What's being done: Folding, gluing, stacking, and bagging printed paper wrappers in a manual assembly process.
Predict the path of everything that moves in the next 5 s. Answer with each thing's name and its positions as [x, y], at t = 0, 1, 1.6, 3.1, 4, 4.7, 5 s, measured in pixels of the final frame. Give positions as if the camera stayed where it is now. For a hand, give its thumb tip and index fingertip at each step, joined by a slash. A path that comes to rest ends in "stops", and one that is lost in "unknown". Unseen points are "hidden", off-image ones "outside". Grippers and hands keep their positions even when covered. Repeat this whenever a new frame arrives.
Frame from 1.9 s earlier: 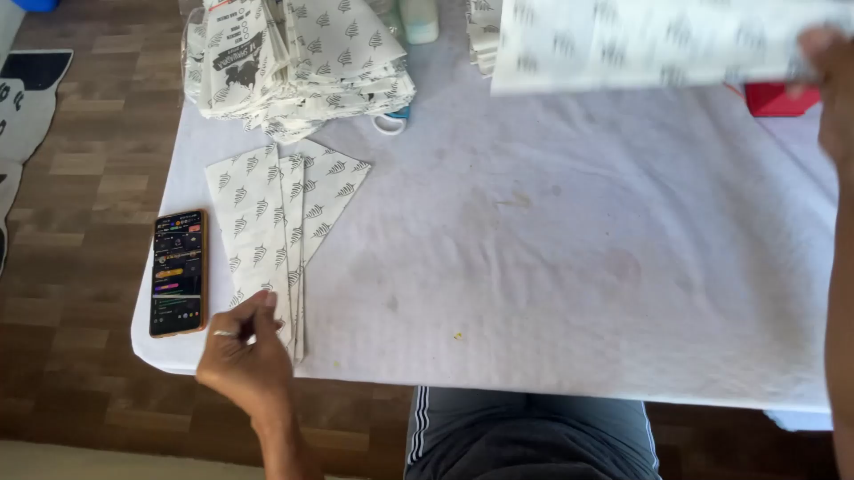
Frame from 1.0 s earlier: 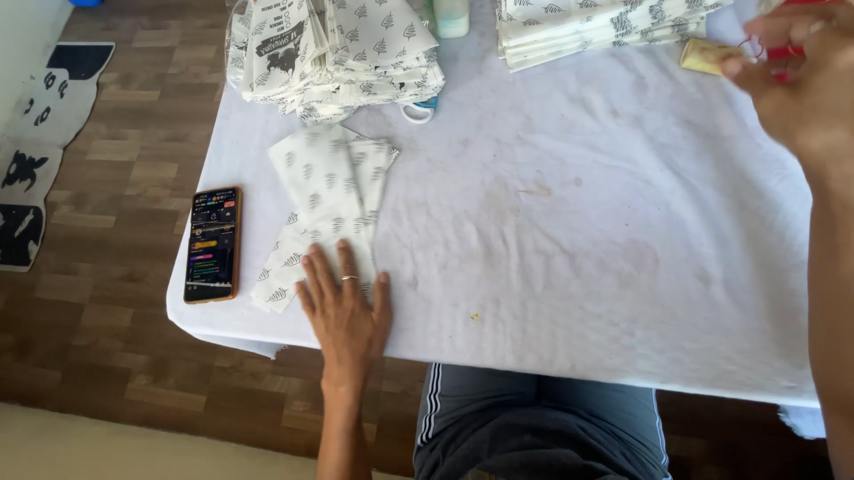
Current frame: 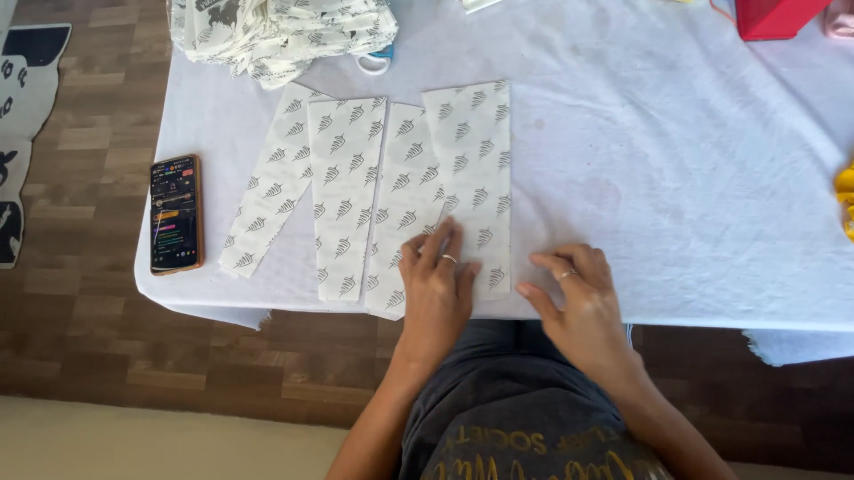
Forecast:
white leaf-printed paper wrapper: [472, 187] [497, 188] [580, 187] [593, 186] [580, 186] [652, 181] [669, 191]
white leaf-printed paper wrapper: [404, 207] [404, 207] [404, 207] [404, 207] [406, 201] [531, 191] [577, 184]
left hand: [475, 264]/[462, 237] [521, 310]/[495, 260] [575, 304]/[574, 303] [564, 298]/[581, 298] [417, 243]/[358, 217] [520, 237]/[498, 188] [560, 228]/[553, 185]
right hand: [521, 282]/[534, 259] [515, 285]/[526, 248] [599, 284]/[602, 271] [618, 299]/[634, 293] [560, 285]/[627, 240] [697, 253]/[701, 259] [682, 276]/[693, 264]

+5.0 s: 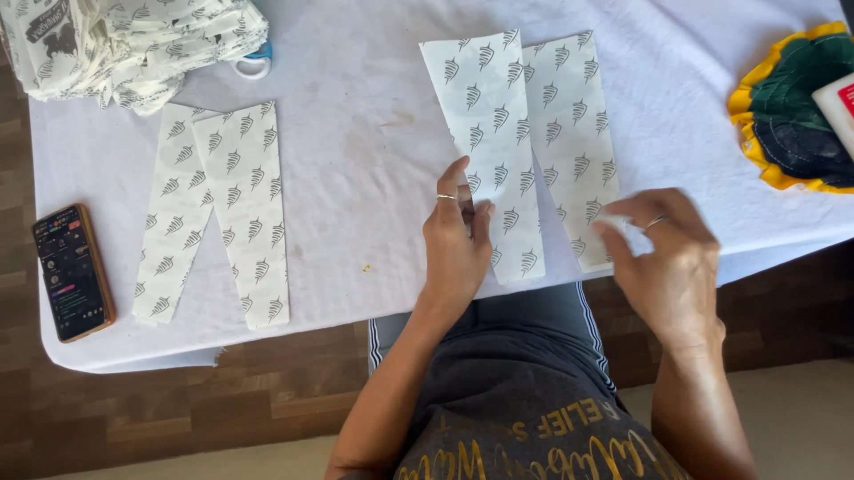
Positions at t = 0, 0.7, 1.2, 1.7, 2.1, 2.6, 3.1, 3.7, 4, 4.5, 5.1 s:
white leaf-printed paper wrapper: [248, 212] [248, 212] [248, 212] [248, 212] [249, 213] [410, 169] [438, 170] [429, 173] stops
left hand: [482, 205]/[463, 163] [517, 282]/[513, 273] [514, 268]/[515, 269] [360, 255]/[364, 235] [299, 245]/[228, 246] [396, 208]/[364, 176] [429, 212]/[401, 181] [455, 289]/[453, 282] [462, 295]/[452, 274] [460, 286]/[455, 278] [454, 282]/[451, 280]
right hand: [602, 231]/[609, 218] [535, 278]/[535, 277] [524, 267]/[530, 263] [536, 271]/[533, 269] [534, 270]/[531, 267] [539, 269]/[534, 266] [471, 299]/[471, 276] [465, 288]/[465, 275] [468, 296]/[463, 279] [467, 283]/[462, 273] [462, 283]/[462, 275]

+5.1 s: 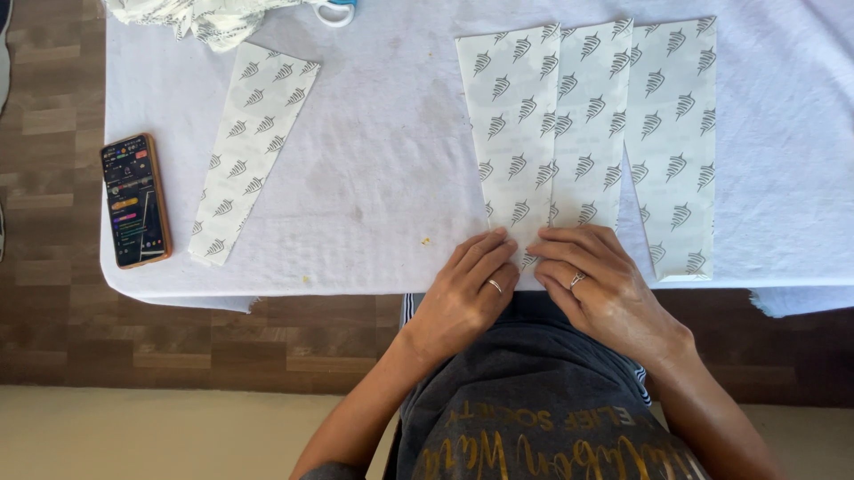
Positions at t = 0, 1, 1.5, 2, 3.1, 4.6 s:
white leaf-printed paper wrapper: [248, 149] [248, 149] [248, 149] [255, 149] [446, 151] [446, 152]
left hand: [519, 271]/[515, 268] [521, 263]/[509, 260] [399, 245]/[420, 220] [265, 180]/[206, 172] [445, 195]/[406, 148] [447, 274]/[445, 276]
right hand: [528, 273]/[529, 265] [536, 264]/[539, 263] [540, 268]/[536, 262] [538, 267]/[536, 261] [469, 282]/[464, 261] [456, 273]/[461, 272]

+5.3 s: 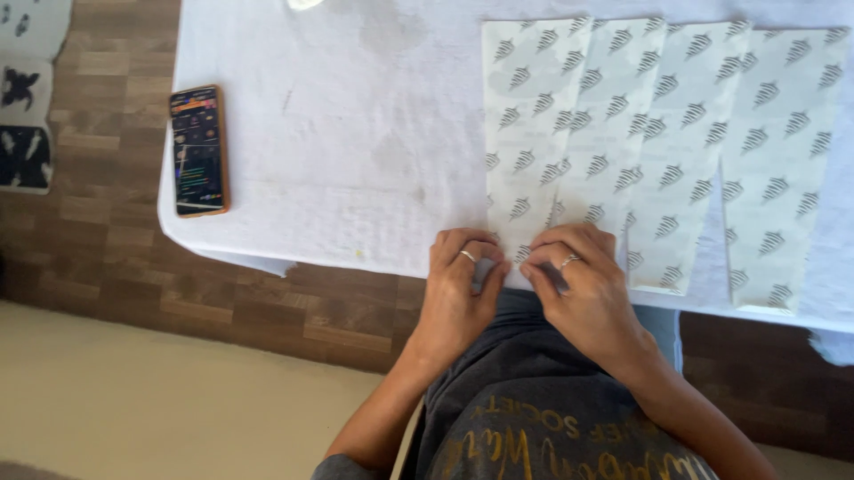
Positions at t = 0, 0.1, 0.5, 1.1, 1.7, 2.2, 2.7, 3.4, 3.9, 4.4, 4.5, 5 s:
white glue bottle with red nozzle: hidden hidden hidden hidden hidden outside outside outside [852, 312] [814, 304] [807, 302] outside
left hand: [509, 262]/[498, 265] [515, 263]/[498, 263] [479, 265]/[495, 258] [503, 262]/[502, 250] [476, 268]/[503, 251] [625, 242]/[652, 235] [754, 283]/[742, 278] [731, 299]/[706, 291] [705, 307]/[719, 278] [698, 312]/[719, 275] [699, 311]/[719, 274] [709, 275]/[717, 277]
right hand: [525, 258]/[532, 267] [526, 260]/[533, 265] [533, 262]/[533, 260] [525, 260]/[535, 259] [557, 264]/[557, 258] outside outside outside [817, 321]/[853, 321] [785, 311]/[825, 307] [780, 311]/[818, 304] [833, 318]/outside

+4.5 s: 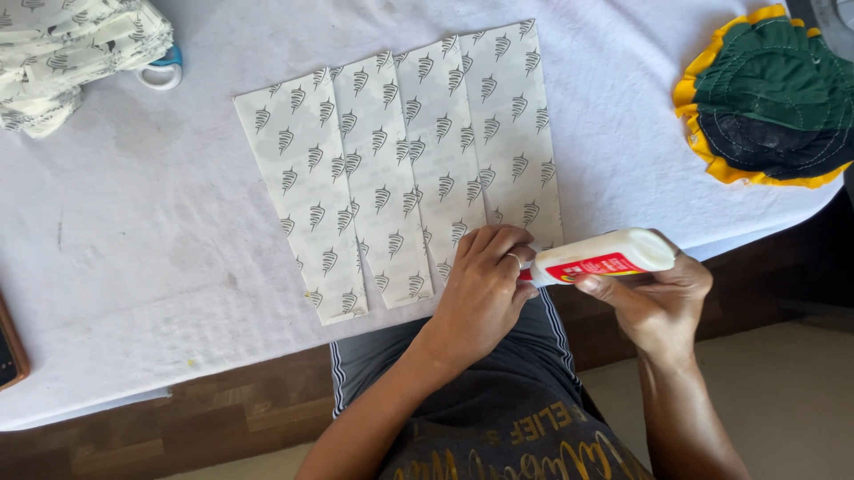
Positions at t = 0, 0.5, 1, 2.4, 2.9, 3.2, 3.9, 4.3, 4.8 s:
white glue bottle with red nozzle: [596, 260] [634, 255] [657, 251] [542, 269] [582, 261] [502, 267] [467, 276] [458, 282] [491, 274]
left hand: [533, 293]/[532, 258] [524, 261]/[529, 262] [499, 266]/[529, 255] [456, 277]/[461, 268] [408, 289]/[442, 266] [396, 293]/[397, 294] [402, 303]/[396, 282] [391, 288]/[399, 281] [364, 297]/[384, 280]
right hand: [580, 276]/[606, 258] [618, 267]/[641, 262] [644, 264]/[666, 248] [538, 283]/[560, 258] [581, 270]/[601, 252] [511, 278]/[526, 257] [476, 289]/[492, 258] [466, 292]/[484, 264] [507, 279]/[524, 260]

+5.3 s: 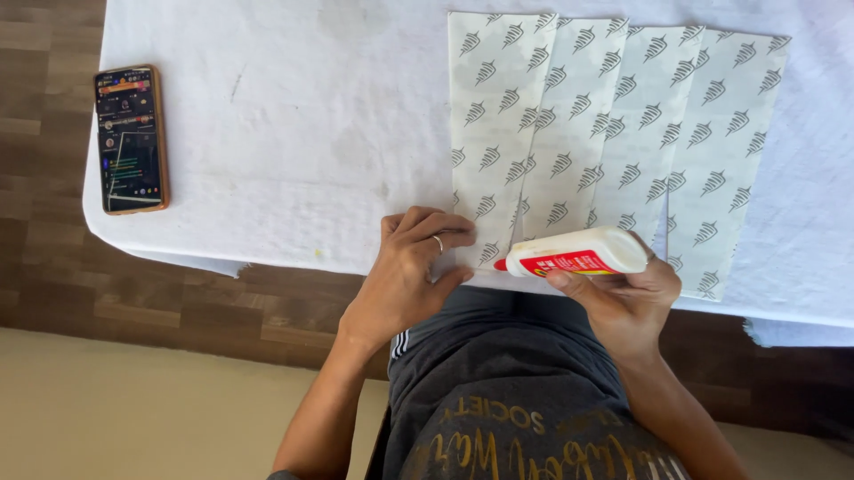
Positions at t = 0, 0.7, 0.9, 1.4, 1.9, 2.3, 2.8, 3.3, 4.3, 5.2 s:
white leaf-printed paper wrapper: [722, 163] [722, 163] [722, 163] [722, 163] [722, 163] [722, 163] [722, 163] [729, 158] [712, 162] [704, 164]
white glue bottle with red nozzle: [572, 256] [593, 260] [574, 259] [571, 261] outside outside stops
left hand: [470, 272]/[473, 245] [475, 260]/[474, 244] [473, 255]/[474, 244] [446, 244]/[473, 243] [532, 243]/[551, 239] [689, 289]/[700, 285] [690, 288]/[709, 275] [700, 288]/[696, 285] [675, 286]/[669, 296] [671, 282]/[677, 279]
right hand: [559, 278]/[587, 245] [579, 279]/[608, 247] [560, 281]/[588, 248] [555, 278]/[581, 251] outside outside [741, 309]/[747, 287] [743, 304]/[749, 293] [727, 292]/[728, 295] [726, 284]/[733, 283]

